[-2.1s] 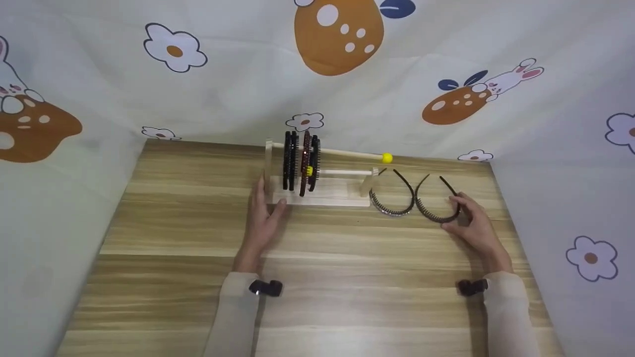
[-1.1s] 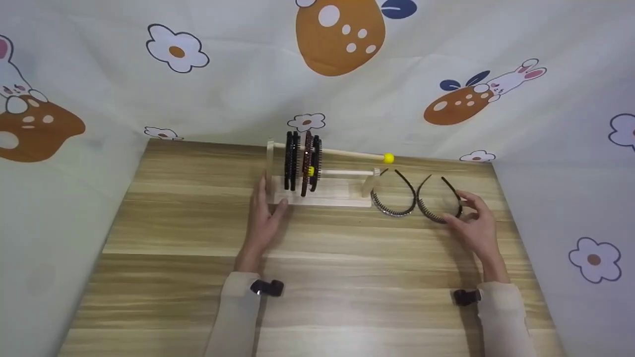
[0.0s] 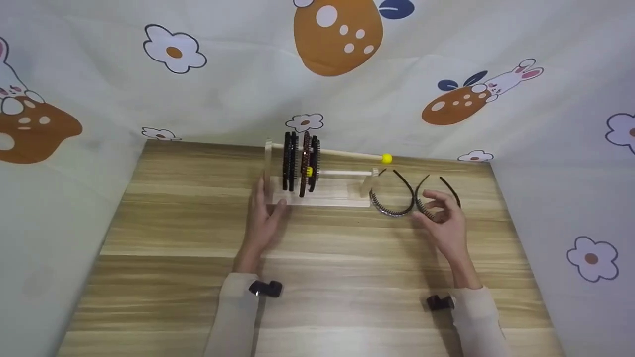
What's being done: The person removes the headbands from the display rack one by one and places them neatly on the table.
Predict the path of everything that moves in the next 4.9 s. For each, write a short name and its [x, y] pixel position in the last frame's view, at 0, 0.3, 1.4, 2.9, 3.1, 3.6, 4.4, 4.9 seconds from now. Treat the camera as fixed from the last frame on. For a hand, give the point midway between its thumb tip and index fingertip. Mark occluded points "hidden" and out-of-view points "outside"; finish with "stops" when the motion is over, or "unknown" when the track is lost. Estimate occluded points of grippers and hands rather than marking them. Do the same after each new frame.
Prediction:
right hand: [416, 206] [405, 206] [370, 200] [333, 187] [328, 184] [318, 177] [307, 184] [312, 184]

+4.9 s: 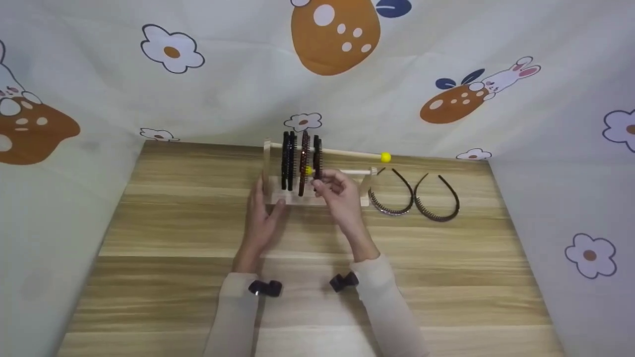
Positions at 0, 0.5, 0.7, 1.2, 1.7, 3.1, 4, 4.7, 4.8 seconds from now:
black toothed headband: [317, 162] [321, 160] [324, 158] [329, 155] [330, 153] [337, 149] [349, 146] [366, 143] [370, 142]
right hand: [310, 183] [317, 180] [320, 179] [326, 177] [328, 176] [336, 172] [348, 169] [364, 164] [367, 164]

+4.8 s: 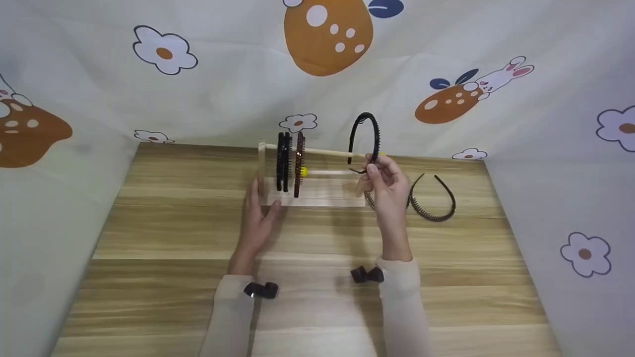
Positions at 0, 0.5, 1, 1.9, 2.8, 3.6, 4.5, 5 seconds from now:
black toothed headband: [365, 143] [382, 141] [392, 143] [401, 150] [421, 155] [431, 185] [468, 200] [476, 207]
right hand: [363, 164] [380, 162] [389, 162] [403, 163] [424, 176] [434, 208] [475, 226] [484, 231]

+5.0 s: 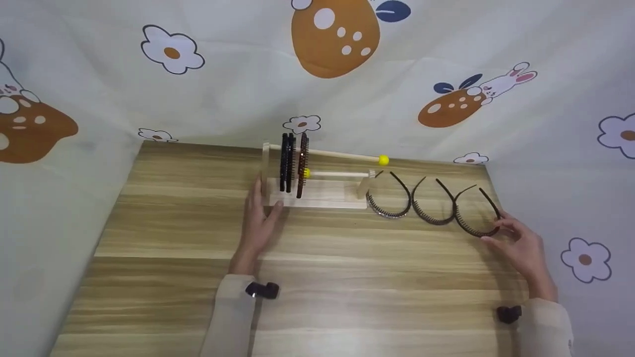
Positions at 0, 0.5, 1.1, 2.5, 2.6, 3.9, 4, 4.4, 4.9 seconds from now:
right hand: [485, 235] [491, 238] [486, 237] [486, 226] [484, 224] [449, 209] [445, 209] [435, 207] [418, 210]

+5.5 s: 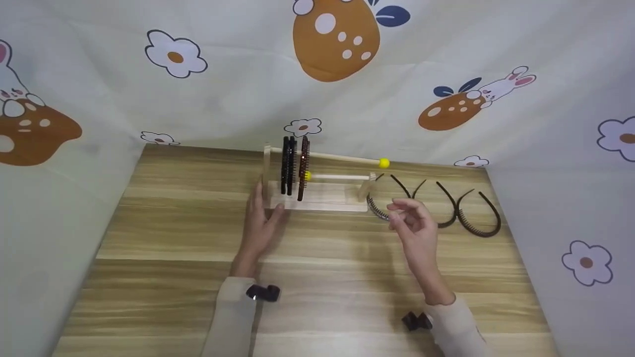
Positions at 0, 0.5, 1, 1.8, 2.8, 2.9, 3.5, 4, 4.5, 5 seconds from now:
reddish-brown toothed headband: [303, 169] [303, 169] [303, 169] [303, 169] [303, 167] [303, 167] [305, 167] [306, 166] [313, 161] [317, 160]
right hand: [388, 211] [361, 210] [339, 207] [313, 188] [297, 178] [297, 177] [299, 178] [303, 176] [312, 172] [317, 170]

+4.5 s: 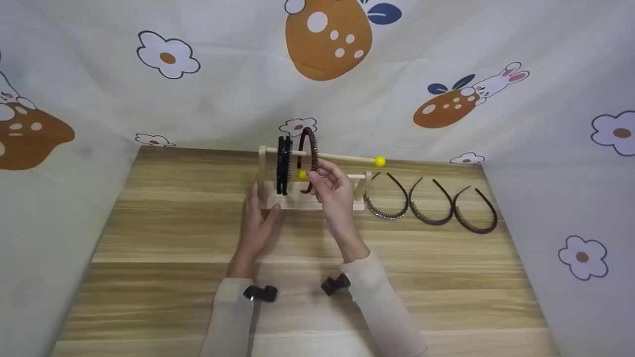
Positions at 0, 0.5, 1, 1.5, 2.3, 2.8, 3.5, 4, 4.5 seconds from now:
reddish-brown toothed headband: [309, 161] [313, 159] [319, 157] [329, 154] [348, 150] [359, 150] [378, 152] [384, 155] [392, 156]
right hand: [307, 171] [312, 170] [321, 168] [333, 166] [355, 162] [367, 163] [386, 165] [393, 168] [397, 173]

